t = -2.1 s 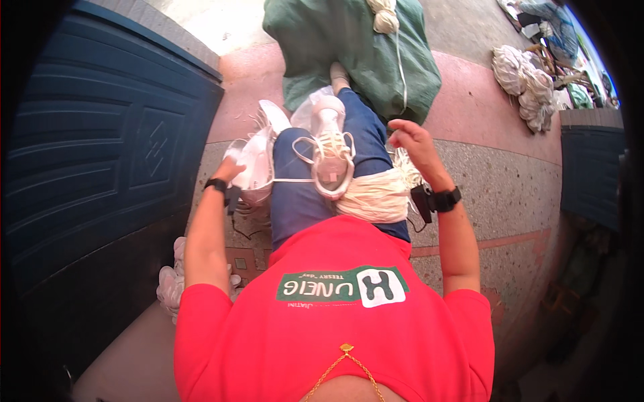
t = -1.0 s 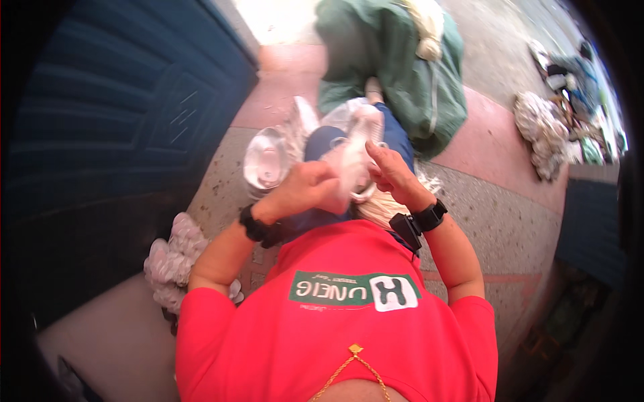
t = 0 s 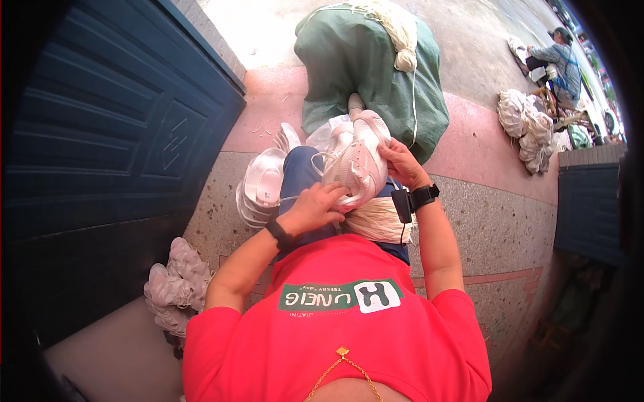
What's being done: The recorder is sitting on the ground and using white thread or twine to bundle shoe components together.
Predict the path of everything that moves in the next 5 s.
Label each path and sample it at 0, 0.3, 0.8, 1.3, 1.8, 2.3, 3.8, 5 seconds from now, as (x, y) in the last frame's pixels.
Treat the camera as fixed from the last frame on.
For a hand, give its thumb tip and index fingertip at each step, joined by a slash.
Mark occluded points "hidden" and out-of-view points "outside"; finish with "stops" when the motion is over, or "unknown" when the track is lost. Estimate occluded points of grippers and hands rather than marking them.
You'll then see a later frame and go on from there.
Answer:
pale pink shoe upper: (359, 164) (334, 159) (344, 168) (346, 163) (343, 163) (346, 166) stops
flat white shoelace: hidden hidden hidden hidden (440, 123) hidden (402, 161) (361, 159)
left hand: (338, 217)/(345, 193) (328, 208)/(324, 197) (331, 217)/(333, 206) (339, 207)/(340, 204) (340, 210)/(338, 208) (335, 185)/(323, 181) (349, 197)/(349, 193) (357, 208)/(366, 200)
right hand: (382, 146)/(372, 141) (383, 151)/(375, 151) (367, 192)/(359, 193) (367, 181)/(374, 185) (425, 127)/(418, 125) (363, 190)/(367, 187) (396, 167)/(391, 162) (365, 159)/(364, 161)

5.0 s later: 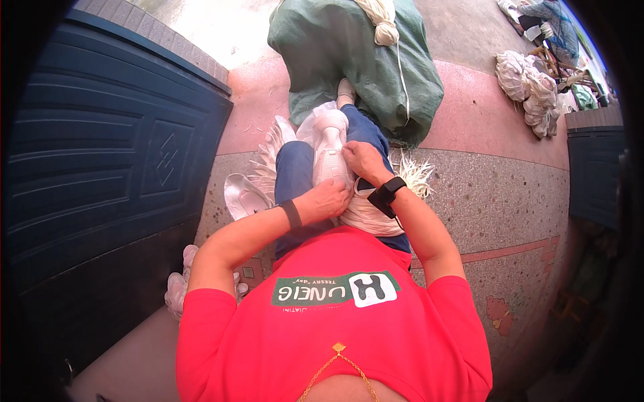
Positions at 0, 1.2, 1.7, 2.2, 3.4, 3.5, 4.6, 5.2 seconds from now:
left hand: (341, 204)/(351, 194) (335, 152)/(328, 151) (334, 151)/(327, 149) (330, 151)/(337, 137) (117, 164)/(119, 167) (136, 154)/(138, 156) (336, 149)/(338, 149) (343, 158)/(335, 158)
right hand: (345, 151)/(346, 152) (347, 149)/(348, 151) (343, 151)/(341, 150) (341, 150)/(342, 138) (548, 147)/(548, 139) (535, 139)/(533, 131) (348, 153)/(349, 153) (348, 162)/(350, 157)

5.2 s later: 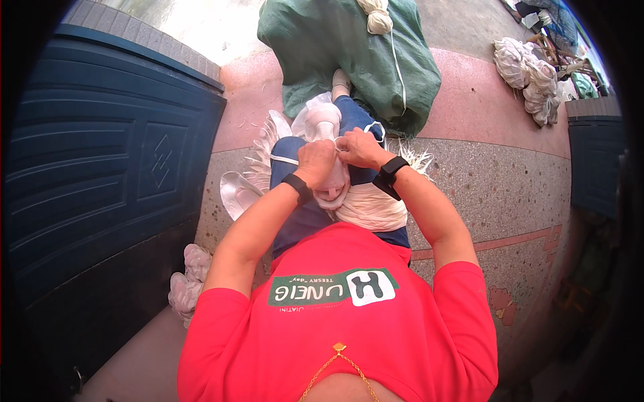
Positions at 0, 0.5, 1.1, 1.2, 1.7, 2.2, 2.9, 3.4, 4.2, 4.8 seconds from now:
pale pink shoe upper: (328, 159) (321, 157) (317, 158) (317, 158) (314, 159) (314, 158) (310, 160) (309, 161) (305, 171) (305, 171)
flat white shoelace: (337, 147) (341, 138) (316, 140) (317, 140) (321, 146) (338, 131) (332, 132) stops
left hand: (335, 153)/(327, 153) (311, 162)/(308, 160) (306, 149)/(304, 151) (305, 151)/(306, 152) (313, 150)/(307, 154) (308, 159)/(303, 157) (301, 148)/(299, 147) (307, 161)/(304, 159) (356, 168)/(354, 170) (325, 152)/(324, 152)
right hand: (341, 156)/(342, 151) (323, 181)/(320, 177) (321, 146)/(327, 140) (321, 142)/(329, 140) (324, 147)/(326, 161) (317, 158)/(321, 160) (313, 160)/(314, 160) (312, 159)/(315, 160) (353, 148)/(348, 155) (327, 146)/(319, 141)

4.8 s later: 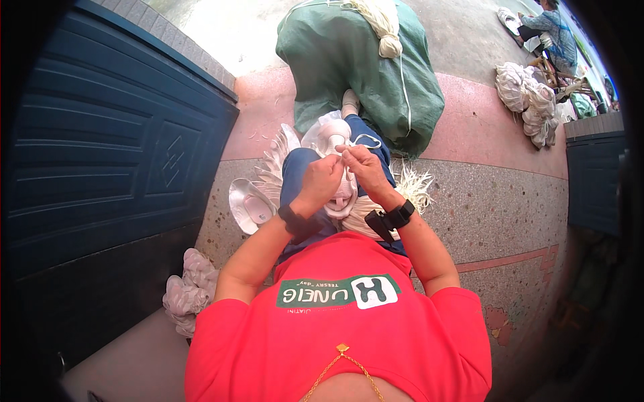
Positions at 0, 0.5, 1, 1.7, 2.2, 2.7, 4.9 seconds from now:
flat white shoelace: (350, 146) (349, 148) (431, 113) (401, 114) (340, 158) (347, 160) (365, 106)
left hand: (343, 161)/(341, 162) (309, 147)/(309, 142) (340, 151)/(347, 145) (349, 146)/(350, 143) (332, 158)/(326, 163) (327, 162)/(329, 160) (345, 154)/(344, 154)
right hand: (345, 155)/(337, 152) (399, 81)/(378, 77) unknown

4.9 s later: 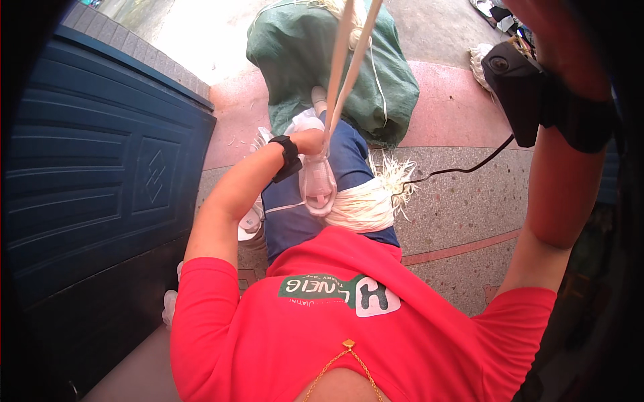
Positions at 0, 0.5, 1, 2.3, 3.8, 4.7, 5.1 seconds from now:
flat white shoelace: (337, 100) (344, 104) (330, 88) (316, 152) (317, 156) (332, 140) (401, 148)
left hand: (322, 150)/(320, 150) (327, 155)/(323, 153) (295, 148)/(293, 153) (298, 165)/(298, 164) (307, 169)/(303, 167) (325, 143)/(321, 142) (318, 155)/(315, 152)

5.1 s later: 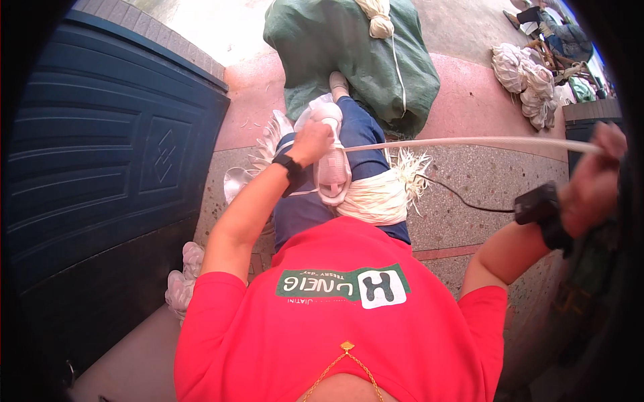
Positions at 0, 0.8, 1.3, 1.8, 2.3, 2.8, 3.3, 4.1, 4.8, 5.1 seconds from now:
flat white shoelace: (423, 142) (335, 146) (387, 107) (371, 110) (348, 148) (332, 149) (300, 151) (331, 149) (331, 149) (345, 146)
left hand: (333, 142)/(330, 139) (309, 149)/(311, 142) (313, 143)/(316, 138) (340, 150)/(343, 153) (226, 130)/(227, 134) (283, 137)/(289, 141) (145, 141)/(150, 142) (312, 157)/(309, 161) (321, 167)/(317, 162) (338, 151)/(332, 147)

